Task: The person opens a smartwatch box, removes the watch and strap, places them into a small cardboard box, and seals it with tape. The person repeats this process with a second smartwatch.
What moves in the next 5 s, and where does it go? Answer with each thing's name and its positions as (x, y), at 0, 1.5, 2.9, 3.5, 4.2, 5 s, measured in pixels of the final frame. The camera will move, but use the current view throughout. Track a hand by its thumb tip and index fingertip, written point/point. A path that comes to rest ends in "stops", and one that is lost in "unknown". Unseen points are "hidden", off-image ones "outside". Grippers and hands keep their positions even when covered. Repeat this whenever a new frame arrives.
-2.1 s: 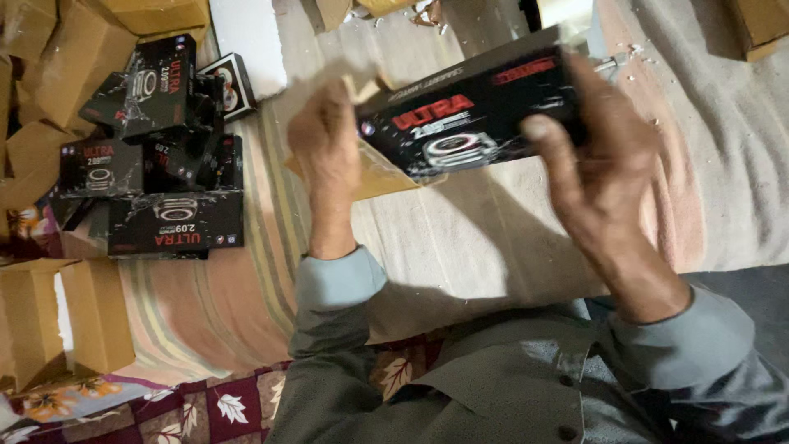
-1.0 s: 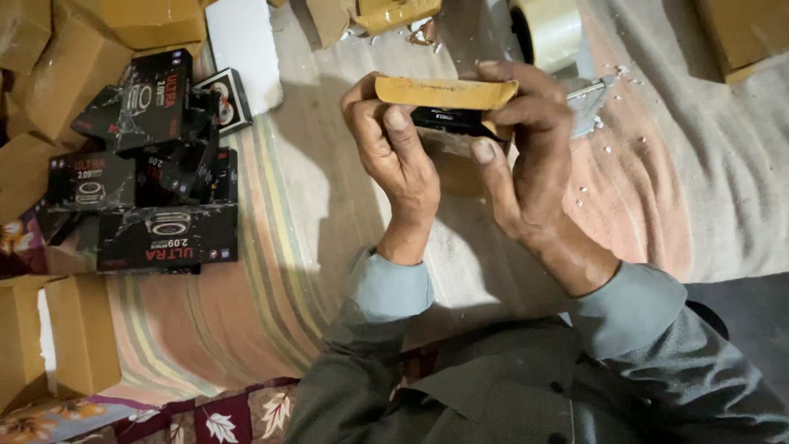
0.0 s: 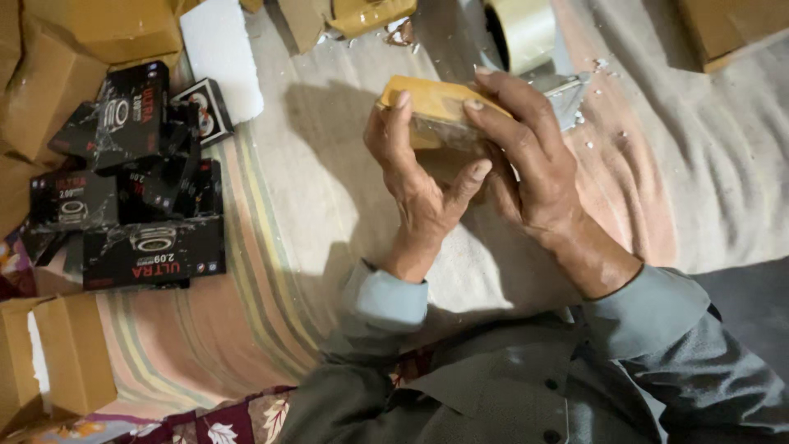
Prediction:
small yellow-brown cardboard box: (441, 117) (381, 143) (381, 143) (362, 172) (342, 166) (350, 169)
strip of clear tape: hidden (548, 58) (545, 129) (458, 204) (412, 172) (415, 174)
left hand: (470, 154)/(400, 100) (528, 131)/(479, 88) (516, 134)/(469, 94) (434, 214)/(391, 149) (428, 207)/(396, 147) (431, 219)/(391, 133)
right hand: (478, 139)/(472, 101) (558, 56)/(581, 62) (552, 129)/(549, 145) (460, 201)/(463, 212) (409, 171)/(427, 184) (413, 183)/(440, 181)

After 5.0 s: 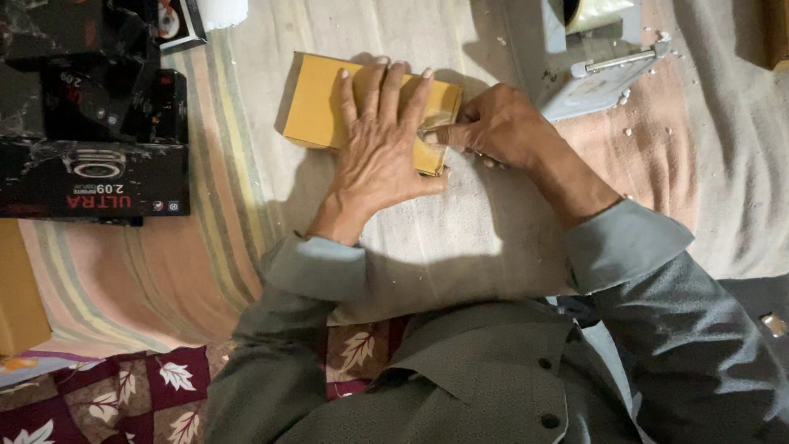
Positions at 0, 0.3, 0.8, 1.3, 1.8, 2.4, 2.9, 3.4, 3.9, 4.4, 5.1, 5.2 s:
small yellow-brown cardboard box: (367, 111) (366, 112) (406, 133) (476, 111) (555, 144) (569, 182) (611, 205) (450, 147) (372, 129) (398, 110) (377, 125) (349, 96)
strip of clear tape: (438, 130) (436, 129) (452, 133) (478, 101) (544, 119) hidden hidden hidden hidden hidden hidden hidden
left hand: (446, 186)/(422, 71) (441, 176)/(429, 70) (446, 200)/(430, 63) (542, 151)/(386, 73) (546, 168)/(490, 55) (533, 129)/(494, 143) (590, 185)/(631, 106) (445, 132)/(403, 102) (308, 80)/(295, 56) (376, 66)/(350, 60) (313, 94)/(280, 63) (277, 102)/(281, 74)
right hand: (436, 140)/(463, 142) (435, 140)/(460, 137) (462, 154)/(501, 133) (609, 117)/(624, 26) (572, 128)/(595, 75) (557, 123)/(580, 131) (618, 114)/(644, 81) (494, 138)/(482, 106) (394, 82)/(423, 50) (410, 107)/(429, 52) (398, 128)/(428, 72) (401, 141)/(424, 88)

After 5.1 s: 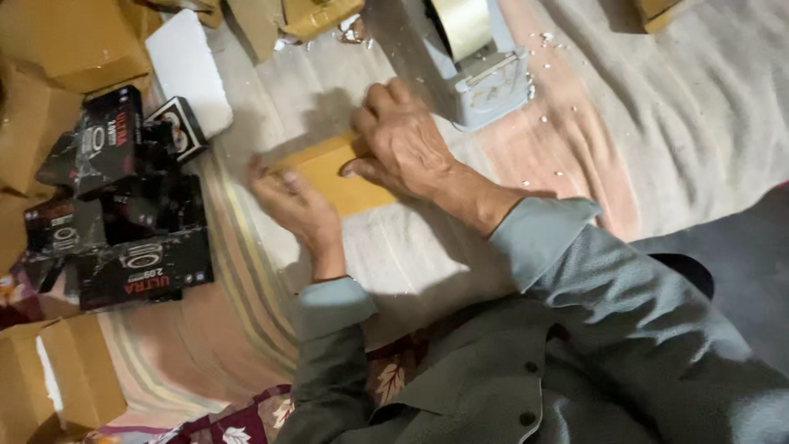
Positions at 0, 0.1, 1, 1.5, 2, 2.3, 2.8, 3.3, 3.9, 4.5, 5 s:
small yellow-brown cardboard box: (333, 175) (304, 160) (367, 186) (366, 174) (366, 180) (394, 200) (692, 56) outside outside hidden hidden
black ULTRA smartwatch box: (176, 130) (176, 130) (176, 130) (176, 130) (176, 130) (176, 130) (176, 130) (176, 130) (176, 130) (162, 114) (259, 135)
left hand: (280, 167)/(257, 152) (256, 179)/(260, 160) (339, 151)/(320, 156) (372, 196)/(326, 166) (298, 176)/(307, 177) (309, 210)/(305, 182) (403, 162)/(375, 113) (382, 162)/(378, 149) (377, 157)/(373, 145) (204, 142)/(173, 120) (308, 168)/(294, 156)
right hand: (348, 172)/(358, 126) (350, 181)/(353, 138) (356, 163)/(382, 137) (394, 235)/(387, 157) (409, 210)/(435, 120) (475, 223)/(454, 175) (741, 130)/outside outside (444, 184)/(435, 175) (419, 186)/(417, 176) (433, 166)/(432, 147)

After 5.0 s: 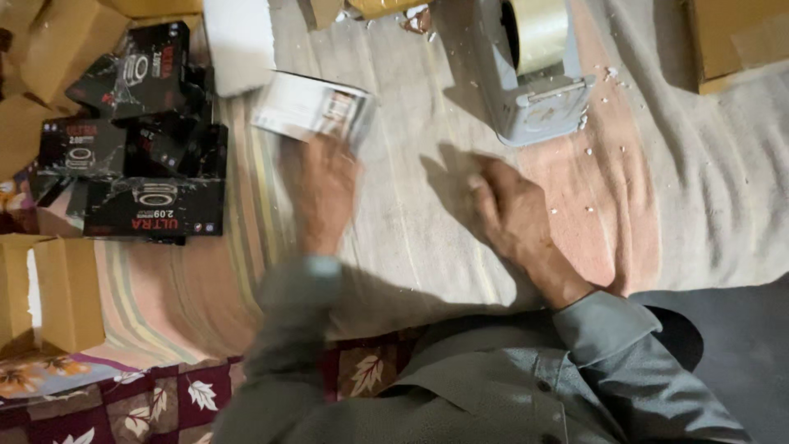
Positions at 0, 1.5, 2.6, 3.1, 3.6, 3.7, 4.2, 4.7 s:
black ULTRA smartwatch box: (313, 111) (390, 152) (333, 108) (357, 138) stops
white plastic tray: (311, 106) (453, 120) (479, 162) (482, 170) (291, 173) (300, 186) (383, 186) (451, 174)
smartwatch body: hidden (423, 123) (423, 123) (423, 123) (419, 118) (416, 120) (440, 139) (541, 153)
left hand: (347, 155)/(336, 140) (375, 148)/(380, 155) (376, 165)/(326, 114) (410, 161)/(419, 152) (268, 165)/(270, 135) (273, 171)/(283, 148) (358, 169)/(364, 158) (423, 154)/(427, 154)
right hand: (477, 181)/(480, 162) (493, 148)/(497, 146) (523, 185)/(538, 170) (529, 199)/(537, 185) (418, 137)/(446, 106) (415, 140)/(436, 107) (459, 141)/(470, 127) (567, 155)/(540, 148)

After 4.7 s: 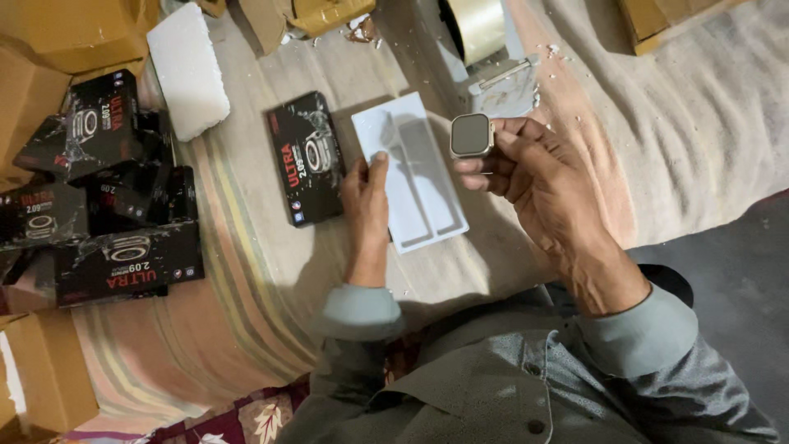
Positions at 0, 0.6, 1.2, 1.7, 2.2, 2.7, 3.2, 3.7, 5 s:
white plastic tray: (411, 170) (430, 166) (424, 162) (420, 160) (414, 162) (416, 163) stops
smartwatch body: (471, 134) (455, 116) (490, 124) (527, 136) (523, 140) (489, 150) (482, 145) (498, 124) (471, 132)
left hand: (379, 156)/(384, 155) (382, 141)/(390, 143) (400, 140)/(399, 136) (396, 136)/(396, 135) (393, 139)/(391, 135) (390, 138)/(395, 133) (393, 141)/(396, 133) (393, 141)/(397, 134) (395, 148)/(396, 146)
right hand: (511, 133)/(485, 131) (530, 93)/(449, 106) (508, 112)/(451, 136) (550, 107)/(480, 147) (541, 113)/(476, 149) (464, 147)/(434, 132) (466, 137)/(452, 142) (546, 108)/(445, 114) (546, 99)/(441, 106)

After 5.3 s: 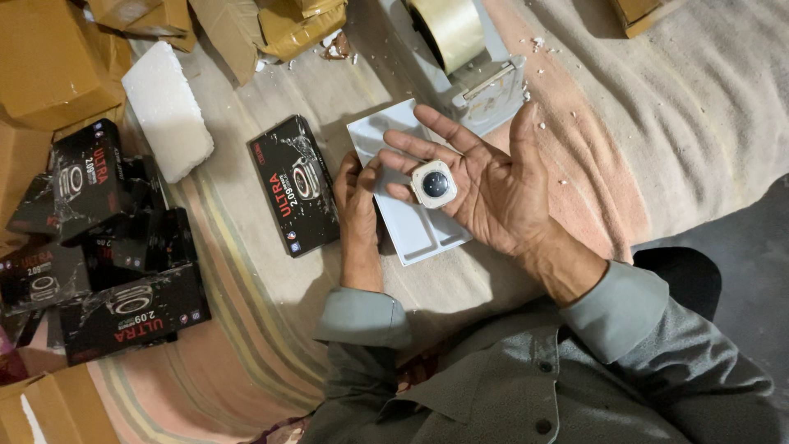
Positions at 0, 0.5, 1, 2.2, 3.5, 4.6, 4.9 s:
white plastic tray: (404, 183) (408, 187) (406, 184) (413, 189) (414, 193) (425, 193) (426, 198)
smartwatch body: (434, 185) (457, 194) (446, 180) (452, 174) (440, 172) (395, 147) (395, 146)
left hand: (372, 166)/(377, 152) (378, 167)/(381, 160) (378, 162)/(380, 163) (376, 168)/(382, 164) (393, 174)/(383, 147) (399, 183)/(373, 130) (404, 183)/(379, 133)
right hand: (540, 102)/(415, 109) (495, 114)/(434, 165) (467, 122)/(422, 177) (485, 105)/(397, 138) (464, 136)/(420, 148) (417, 168)/(426, 150) (410, 158)/(421, 146)

